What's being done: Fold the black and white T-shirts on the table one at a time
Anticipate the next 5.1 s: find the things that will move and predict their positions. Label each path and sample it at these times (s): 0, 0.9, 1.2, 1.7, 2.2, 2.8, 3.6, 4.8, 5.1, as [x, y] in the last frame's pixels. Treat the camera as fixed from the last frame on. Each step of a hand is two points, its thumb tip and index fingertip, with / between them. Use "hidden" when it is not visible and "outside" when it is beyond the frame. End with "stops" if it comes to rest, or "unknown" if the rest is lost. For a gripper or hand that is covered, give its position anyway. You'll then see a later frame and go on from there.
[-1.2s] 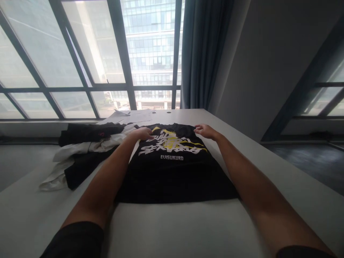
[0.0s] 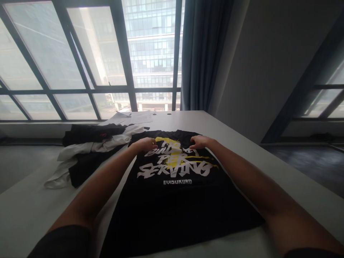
left hand: [157, 150]/[155, 147] [139, 141]/[133, 140] [136, 141]/[132, 140] [161, 153]/[161, 145] [204, 216]/[219, 199] [179, 153]/[181, 153] [136, 140]/[133, 137] [135, 137]/[133, 136] [153, 134]/[153, 132]
right hand: [190, 151]/[191, 144] [200, 139]/[202, 137] [198, 141]/[199, 138] [200, 139]/[201, 140] [198, 142]/[200, 141] [183, 139]/[183, 135] [205, 138]/[210, 137] [181, 143]/[182, 138] [180, 143]/[181, 138]

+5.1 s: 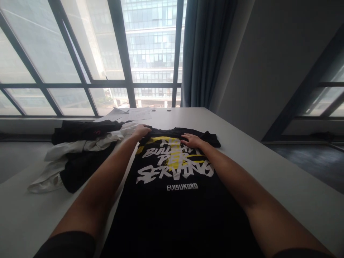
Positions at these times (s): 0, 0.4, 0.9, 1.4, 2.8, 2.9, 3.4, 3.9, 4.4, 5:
black T-shirt with white and yellow print: [181, 186] [182, 186] [181, 186] [182, 186] [183, 183] [184, 180] [180, 168] [174, 156] [174, 149] [176, 144]
left hand: [151, 131]/[151, 129] [174, 127]/[172, 122] [168, 133]/[168, 127] [162, 134]/[157, 131] [164, 137]/[160, 134] [167, 138]/[164, 135] [165, 143]/[166, 138] [158, 138]/[156, 136] [166, 145]/[164, 140] [159, 145]/[155, 143]
right hand: [180, 141]/[181, 136] [173, 143]/[171, 134] [176, 137]/[177, 132] [177, 135]/[183, 131] [179, 136]/[183, 132] [179, 135]/[183, 131] [176, 132]/[179, 128] [170, 144]/[172, 137] [171, 137]/[176, 132] [172, 133]/[177, 129]

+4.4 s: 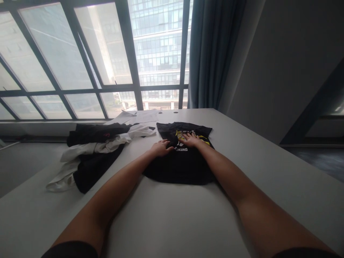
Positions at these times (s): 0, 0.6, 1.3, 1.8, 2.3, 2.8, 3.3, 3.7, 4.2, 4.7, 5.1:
black T-shirt with white and yellow print: [182, 152] [183, 147] [189, 153] [190, 154] [191, 155] [190, 156] [192, 157] stops
left hand: [174, 148]/[171, 143] [166, 148]/[162, 146] [180, 155]/[179, 154] [179, 150]/[171, 156] [169, 178]/[160, 173] [174, 147]/[168, 150] [174, 152]/[175, 146] [178, 162]/[181, 150] [180, 164]/[181, 149] [179, 165]/[179, 150] [176, 178]/[182, 156]
right hand: [178, 139]/[183, 134] [179, 136]/[184, 131] [192, 154]/[190, 143] [191, 150]/[192, 145] [192, 156]/[193, 155] [195, 177]/[196, 168] [203, 185]/[202, 182] [183, 161]/[188, 160] [181, 167]/[189, 165] [187, 179]/[194, 173] [182, 160]/[191, 161]

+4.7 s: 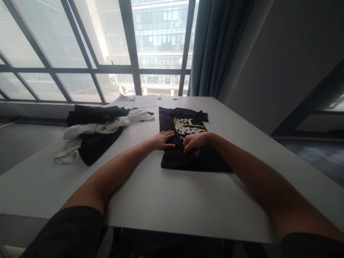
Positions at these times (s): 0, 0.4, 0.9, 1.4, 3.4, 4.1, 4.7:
black T-shirt with white and yellow print: [188, 140] [187, 142] [186, 146] [186, 147] [186, 145] [181, 146] [178, 145]
left hand: [175, 147]/[176, 134] [171, 157]/[178, 140] [175, 131]/[172, 125] [176, 131]/[172, 125] [172, 125]/[172, 126] stops
right hand: [181, 157]/[188, 152] [178, 142]/[186, 143] [175, 117]/[175, 117] [174, 117]/[175, 114] [170, 102]/[172, 103] [165, 117]/[167, 112] [163, 118]/[163, 115]

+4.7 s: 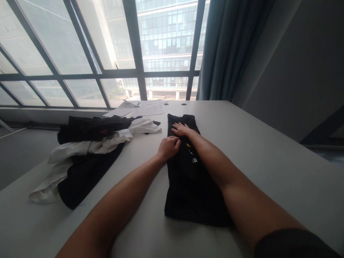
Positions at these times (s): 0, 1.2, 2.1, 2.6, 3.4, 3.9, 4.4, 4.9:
black T-shirt with white and yellow print: [190, 165] [190, 160] [186, 163] [186, 159] [187, 159] [186, 158] [192, 168] [190, 160]
left hand: [180, 141]/[182, 142] [185, 173]/[185, 161] [174, 179]/[171, 179] [184, 191]/[180, 191] [172, 180]/[173, 179] [179, 193]/[180, 169] unknown
right hand: [171, 129]/[171, 125] [201, 163]/[201, 150] [184, 172]/[174, 158] [190, 163]/[189, 152] [202, 216]/[188, 177] [199, 181]/[192, 178] [199, 171]/[198, 163] [194, 147]/[195, 138]

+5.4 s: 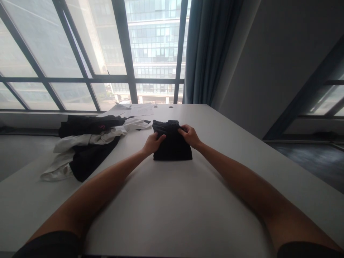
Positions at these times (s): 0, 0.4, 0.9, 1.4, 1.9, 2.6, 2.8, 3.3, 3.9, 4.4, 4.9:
black T-shirt with white and yellow print: [172, 142] [171, 140] [170, 141] [170, 141] [169, 140] [169, 140] [169, 138] [175, 133] [177, 138] [175, 139] [172, 135]
left hand: [166, 135]/[163, 138] [159, 130]/[156, 139] [156, 140]/[155, 134] [166, 142]/[167, 141] [168, 144]/[162, 137] [167, 143]/[167, 137] [165, 139]/[168, 142] [167, 141]/[163, 143] [164, 135]/[165, 138] [162, 136]/[157, 127] [163, 139]/[168, 133]
right hand: [177, 129]/[179, 129] [180, 126]/[181, 126] [180, 137]/[180, 135] [178, 138]/[176, 134] [168, 146]/[170, 139] [174, 160]/[170, 149] [176, 149]/[174, 149] [184, 124]/[184, 123] [185, 134]/[182, 123] [184, 133]/[186, 126] [182, 135]/[180, 124]

